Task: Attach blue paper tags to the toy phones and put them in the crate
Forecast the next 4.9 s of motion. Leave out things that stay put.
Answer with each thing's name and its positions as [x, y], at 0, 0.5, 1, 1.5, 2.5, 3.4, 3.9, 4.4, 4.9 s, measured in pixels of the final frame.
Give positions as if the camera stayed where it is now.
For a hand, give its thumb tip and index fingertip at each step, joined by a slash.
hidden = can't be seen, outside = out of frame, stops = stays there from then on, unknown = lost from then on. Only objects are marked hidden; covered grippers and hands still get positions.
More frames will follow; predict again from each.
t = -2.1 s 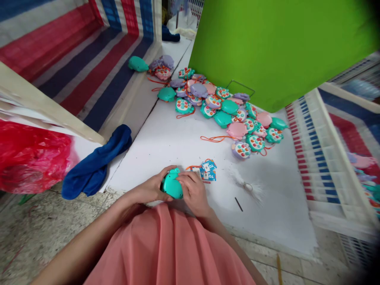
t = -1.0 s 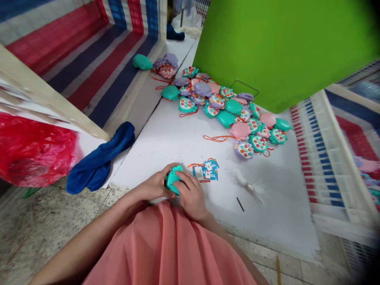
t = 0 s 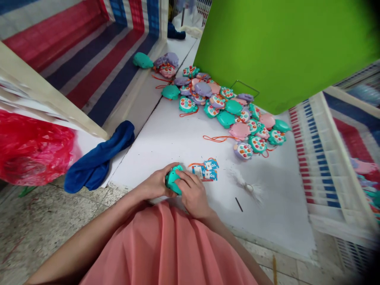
teal toy phone: [174, 180] [174, 180] [174, 180] [174, 181] [185, 181] [187, 180] [186, 181] [184, 181] [181, 185]
red utility knife: [205, 180] [206, 181] [205, 181] [205, 181] [211, 192] [211, 192] [211, 192] [210, 192] [218, 197]
left hand: [175, 195]/[179, 164] [175, 195]/[179, 164] [175, 195]/[179, 164] [175, 195]/[178, 165] [178, 186]/[179, 165] [179, 185]/[181, 165] [178, 186]/[181, 165] [178, 185]/[180, 165] [172, 169]/[175, 164]
right hand: [182, 184]/[173, 182] [182, 183]/[173, 181] [181, 185]/[172, 183] [182, 184]/[173, 182] [191, 195]/[184, 192] [192, 194]/[184, 189] [192, 194]/[184, 190] [193, 194]/[184, 190] [197, 193]/[191, 186]

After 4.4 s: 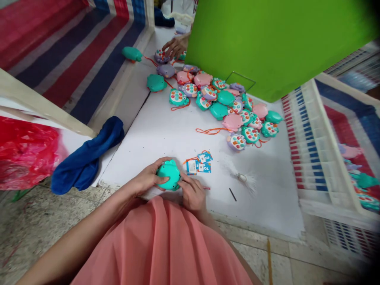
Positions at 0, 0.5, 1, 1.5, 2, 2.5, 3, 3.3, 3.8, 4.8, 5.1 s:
teal toy phone: [169, 175] [164, 178] [171, 172] [169, 168] [160, 173] stops
red utility knife: [199, 185] [209, 189] [229, 187] stops
left hand: [170, 181]/[172, 160] [163, 165]/[168, 159] [168, 159]/[168, 159] [166, 155]/[165, 156] [170, 156]/[172, 154] [197, 163]/[198, 163] [177, 151]/[175, 154] [167, 158]/[165, 160] [163, 155]/[163, 160] [162, 158]/[162, 161] [160, 154]/[160, 157]
right hand: [186, 188]/[177, 184] [191, 187]/[184, 180] [203, 167]/[198, 162] [199, 160]/[197, 162] [209, 154]/[208, 155] [207, 161]/[205, 155] [200, 160]/[201, 155] [195, 161]/[191, 159] [182, 168]/[180, 171] [175, 163]/[173, 165] [173, 164]/[170, 164]

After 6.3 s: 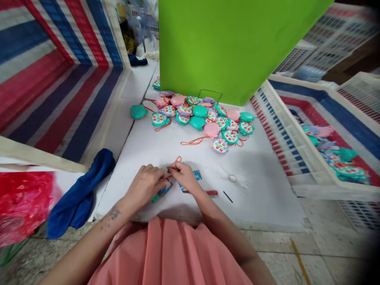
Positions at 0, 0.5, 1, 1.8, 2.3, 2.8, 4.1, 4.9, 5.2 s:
blue paper tag: [166, 187] [165, 180] [163, 173] [157, 176] [157, 177] [157, 179] hidden hidden hidden
left hand: [168, 183]/[164, 179] [162, 178]/[164, 176] [161, 178]/[163, 176] [154, 174]/[156, 176] [154, 175]/[157, 177] [153, 176]/[156, 177] [178, 177]/[180, 178] [188, 168]/[188, 169] [178, 161]/[179, 163]
right hand: [170, 170]/[167, 171] [169, 171]/[168, 172] [168, 171]/[168, 172] [166, 175]/[163, 177] [165, 177]/[163, 179] [164, 176]/[161, 178] [213, 170]/[213, 167] [194, 170]/[193, 161] [199, 166]/[195, 166]

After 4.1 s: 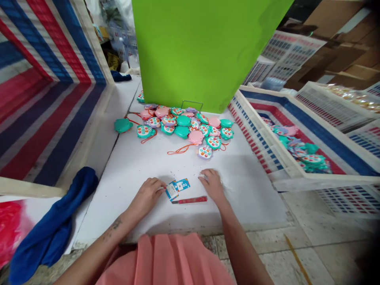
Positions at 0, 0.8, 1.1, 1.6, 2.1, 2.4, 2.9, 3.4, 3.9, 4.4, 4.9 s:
blue paper tag: [172, 191] [172, 191] [172, 191] [173, 190] [162, 186] [164, 184] [166, 186] [165, 183] [167, 180] [165, 185] [166, 186]
left hand: [165, 188]/[168, 188] [174, 177]/[175, 178] [164, 171]/[165, 173] [174, 195]/[174, 183] [162, 181]/[162, 178] [165, 180]/[164, 177] [167, 182]/[168, 180] [164, 180]/[165, 177] [164, 178]/[166, 177] [164, 188]/[166, 185] [163, 182]/[162, 187]
right hand: [199, 176]/[200, 174] [181, 179]/[179, 169] [185, 175]/[181, 175] [195, 170]/[196, 169] [174, 188]/[172, 188] [170, 189]/[168, 193] [173, 183]/[171, 186] [169, 189]/[167, 193] [169, 188]/[168, 192] [166, 189]/[169, 185] [164, 190]/[164, 174]

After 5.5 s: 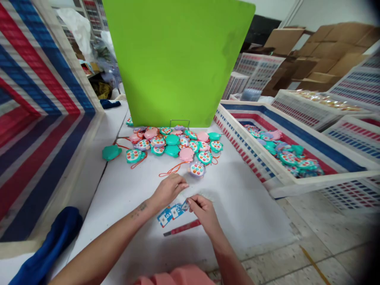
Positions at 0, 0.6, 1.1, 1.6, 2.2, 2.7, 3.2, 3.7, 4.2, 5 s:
purple toy phone: [197, 169] [178, 180] [169, 186] [166, 190] [164, 194] [162, 194] [162, 196] [163, 195] [163, 197] [164, 199]
pink toy phone: [186, 155] [156, 181] [140, 191] stops
blue paper tag: [186, 206] [182, 204] [174, 213] [169, 214] [164, 215] [161, 215] [159, 212] [157, 209] [154, 214] [154, 212]
left hand: [185, 183]/[185, 183] [139, 196]/[139, 198] [158, 195]/[159, 195] [158, 195]/[160, 199] [159, 202]/[160, 205] [158, 207]/[165, 201] [164, 223]/[171, 221] [153, 209]/[154, 206] [150, 209]/[153, 208] [151, 212]/[153, 215]
right hand: [189, 200]/[188, 206] [185, 202]/[183, 207] [177, 214]/[177, 218] [170, 212]/[171, 218] [165, 211]/[167, 217] [160, 207]/[160, 203] [160, 208]/[160, 210] [159, 210]/[157, 210] [158, 209]/[154, 213] [156, 214]/[155, 221]

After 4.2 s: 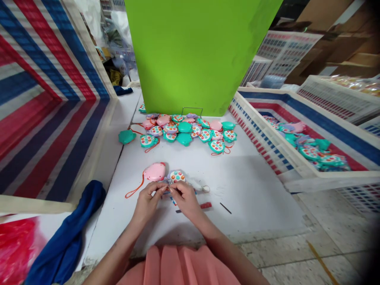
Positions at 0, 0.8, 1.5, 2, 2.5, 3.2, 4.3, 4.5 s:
purple toy phone: [177, 178] [177, 179] [165, 178] hidden hidden hidden hidden hidden
blue paper tag: [168, 192] [168, 191] [178, 179] hidden hidden hidden hidden hidden
blue paper tag: [177, 198] [177, 198] [177, 198] [177, 198] [177, 198] [177, 196] [172, 190] [171, 190]
left hand: [165, 188]/[168, 187] [166, 190]/[167, 193] [163, 188]/[165, 181] [173, 196]/[175, 193] [174, 185]/[174, 187] [177, 201]/[174, 194] [174, 193]/[173, 191] [174, 193]/[173, 191]
right hand: [172, 188]/[168, 191] [170, 192]/[169, 198] [189, 170]/[188, 175] unknown

